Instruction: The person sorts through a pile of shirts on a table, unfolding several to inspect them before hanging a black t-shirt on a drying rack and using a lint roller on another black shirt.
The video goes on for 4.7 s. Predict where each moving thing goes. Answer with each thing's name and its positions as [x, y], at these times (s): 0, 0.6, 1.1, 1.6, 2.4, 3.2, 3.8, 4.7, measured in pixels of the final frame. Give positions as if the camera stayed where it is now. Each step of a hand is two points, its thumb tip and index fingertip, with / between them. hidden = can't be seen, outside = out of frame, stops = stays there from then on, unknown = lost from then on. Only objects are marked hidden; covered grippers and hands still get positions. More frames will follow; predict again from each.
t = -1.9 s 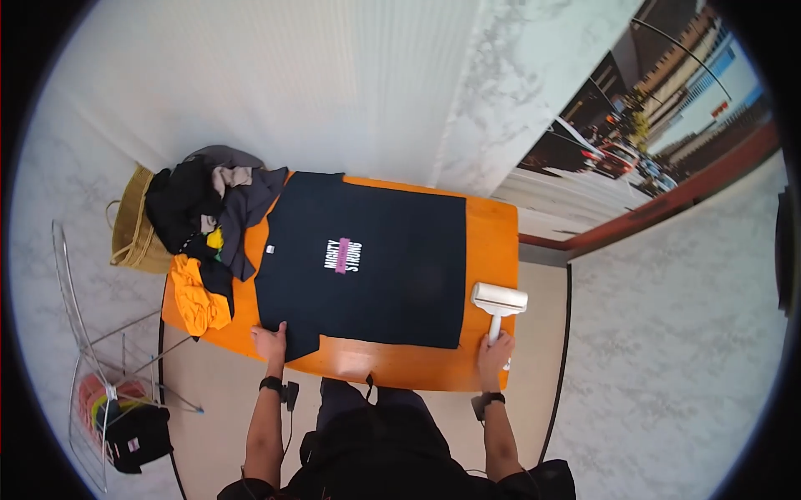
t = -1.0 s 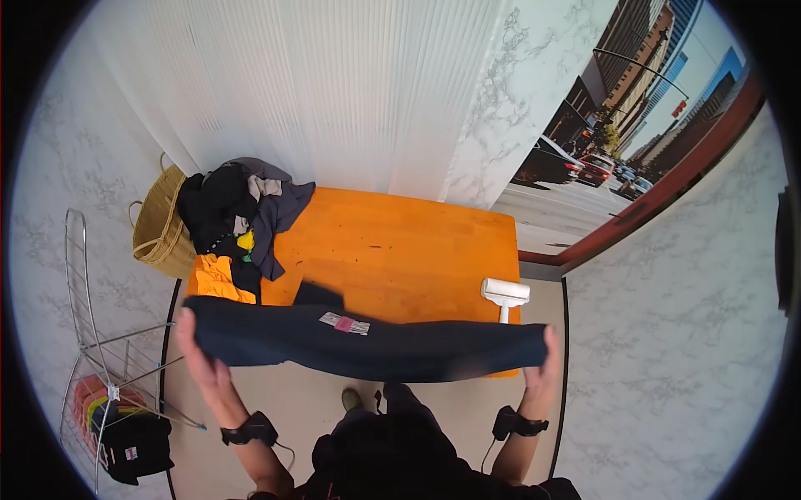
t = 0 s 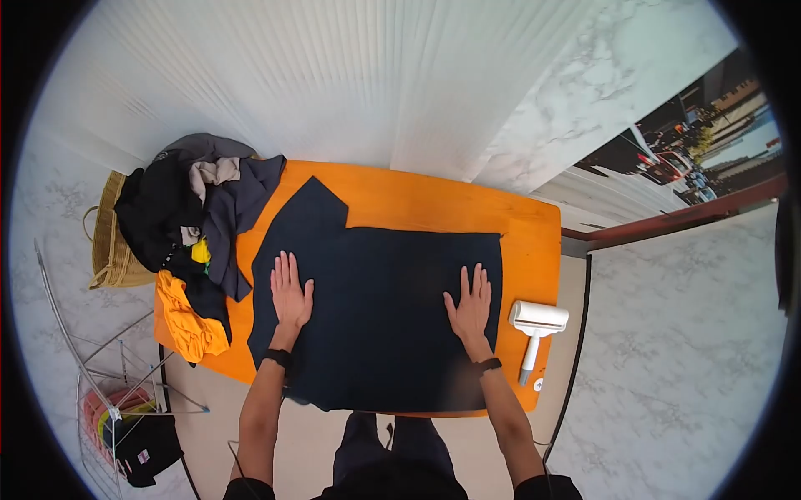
white lint roller: [537, 325] [537, 325] [541, 326] [311, 247] [320, 182] [332, 223] [363, 257] [253, 241]
right hand: [447, 292]/[465, 268] [507, 325]/[536, 314] [528, 345]/[535, 350] [299, 281]/[308, 278] [310, 205]/[315, 215] [342, 256]/[355, 260] [387, 271]/[397, 270] [276, 244]/[289, 242]

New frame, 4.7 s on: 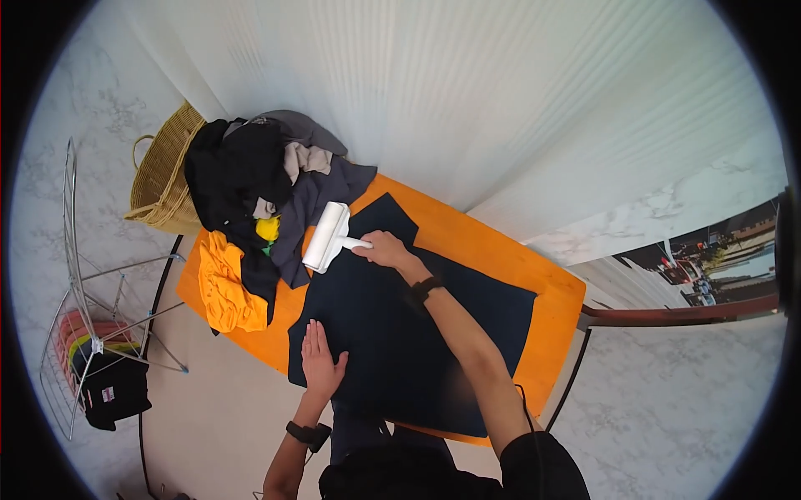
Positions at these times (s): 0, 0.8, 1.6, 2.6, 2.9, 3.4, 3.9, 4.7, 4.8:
white lint roller: [332, 239] [526, 314] [438, 322] [407, 314] [499, 346] [547, 370] [370, 340] [397, 359] [432, 370]
left hand: [344, 353]/[319, 322] [361, 290]/[342, 241] [358, 352]/[337, 319] [353, 383]/[333, 351] [354, 386]/[333, 350] [370, 388]/[353, 354] [406, 423]/[397, 398] [339, 393]/[315, 368] [335, 391]/[311, 366]
right hand: [356, 250]/[365, 251] [540, 328]/[542, 324] [462, 331]/[465, 327] [428, 322]/[432, 319] [513, 355]/[513, 350] [554, 381]/[553, 377] [397, 345]/[404, 341] [420, 362]/[428, 358] [453, 373]/[459, 369]

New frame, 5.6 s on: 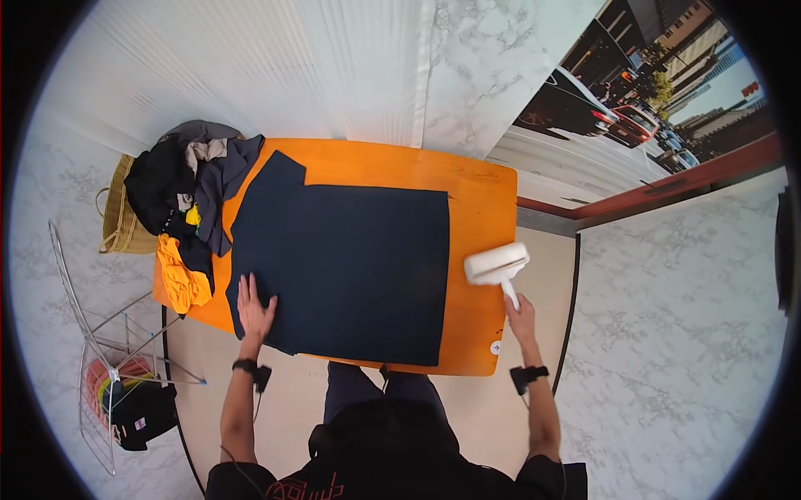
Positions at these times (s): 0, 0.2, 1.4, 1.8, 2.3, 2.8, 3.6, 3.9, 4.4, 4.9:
white lint roller: [498, 267] [493, 230] [474, 207] [488, 213] [326, 268] [212, 278] [338, 291] [417, 305] [394, 310] [224, 295]
left hand: [274, 298]/[251, 274] [282, 239]/[264, 217] [290, 202]/[268, 180] [315, 318]/[289, 295] [330, 336]/[312, 311] [332, 337]/[313, 312] [269, 330]/[244, 313] [270, 331]/[245, 312] [267, 333]/[236, 318] [267, 336]/[234, 322]
right hand: [505, 296]/[507, 301] [493, 260]/[497, 264] [425, 213]/[451, 191] [484, 247]/[501, 245] [363, 280]/[375, 275] [238, 278]/[247, 270] [375, 298]/[384, 292] [453, 316]/[460, 310] [433, 323]/[439, 318] [251, 294]/[262, 288]

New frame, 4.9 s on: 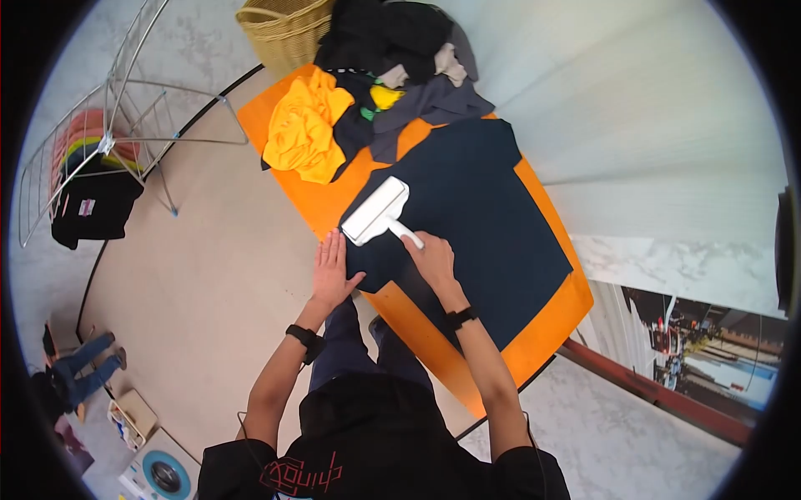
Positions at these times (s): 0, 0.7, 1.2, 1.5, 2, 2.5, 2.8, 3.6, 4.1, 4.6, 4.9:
white lint roller: [379, 214] [448, 298] [502, 385] [522, 386] [533, 335] [478, 310] [446, 274] [438, 179] [492, 126] [430, 173] [376, 233]
left hand: [361, 273]/[339, 234] [361, 275]/[341, 235] [358, 273]/[344, 233] [372, 274]/[365, 237] [438, 289]/[448, 254] [403, 274]/[413, 234] [382, 269]/[402, 238] [341, 251]/[363, 223] [338, 252]/[365, 221] [336, 228]/[357, 196] [332, 197]/[353, 171]
right hand: [406, 238]/[413, 238] [469, 323]/[473, 320] [504, 406]/[505, 403] [511, 410]/[507, 409] [506, 361]/[506, 361] [442, 345]/[458, 340] [408, 306]/[425, 307] [403, 211]/[420, 210] [471, 146]/[484, 149] [401, 207]/[418, 206] [338, 265]/[360, 264]

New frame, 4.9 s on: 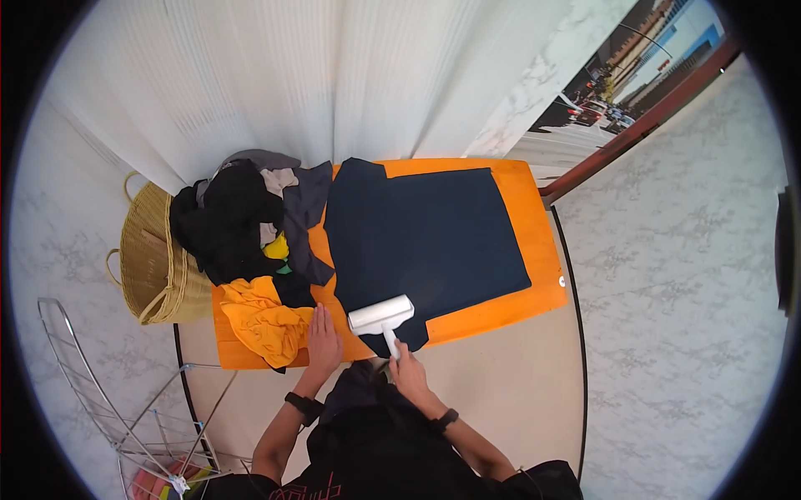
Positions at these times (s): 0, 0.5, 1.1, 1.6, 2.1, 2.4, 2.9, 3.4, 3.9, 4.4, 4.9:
white lint roller: [383, 319] [407, 318] [370, 195] [372, 196] [411, 303] [425, 326] [419, 253] [394, 182] [418, 238] [450, 322] [445, 249]
left hand: [336, 334]/[326, 309] [362, 334]/[359, 309] [373, 353]/[377, 330] [372, 350]/[374, 323] [354, 329]/[347, 303] [363, 301]/[357, 273] [355, 294]/[340, 267] [385, 327]/[376, 300] [383, 330]/[374, 302] [386, 330]/[376, 302] [418, 341]/[415, 312]
right hand: [391, 357]/[398, 340] [410, 358]/[419, 345] [379, 219]/[386, 211] [384, 221]/[390, 212] [422, 338]/[429, 324] [433, 362]/[441, 349] [427, 283]/[434, 272] [404, 204]/[410, 197] [432, 267]/[436, 258] [461, 358]/[468, 345] [454, 278]/[459, 268]

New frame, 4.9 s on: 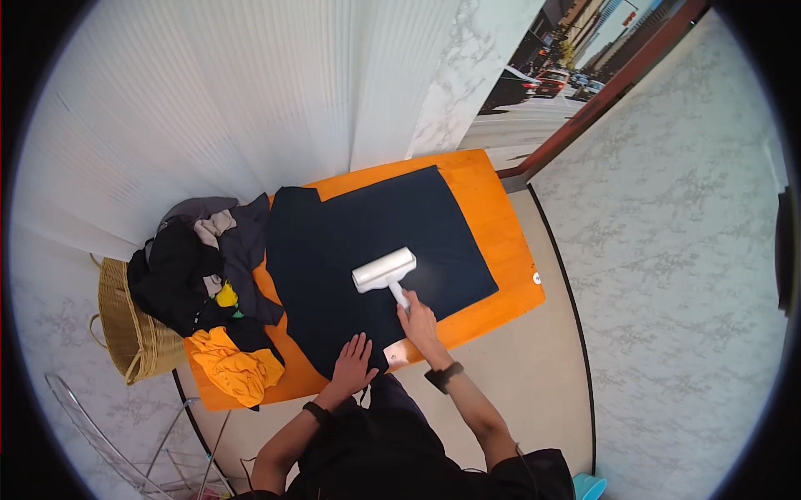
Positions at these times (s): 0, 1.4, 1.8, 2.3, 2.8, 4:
white lint roller: [387, 274] [436, 344] [438, 280] [404, 196] [427, 229] [447, 197]
left hand: [376, 369]/[368, 341] [381, 371]/[375, 343] [421, 353]/[411, 324] [428, 350]/[422, 327] [435, 343]/[425, 317] [454, 336]/[450, 311]
right hand: [400, 304]/[405, 293] [450, 376]/[456, 364] [450, 308]/[455, 297] [417, 221]/[420, 213] [444, 254]/[446, 244] [459, 221]/[462, 213]

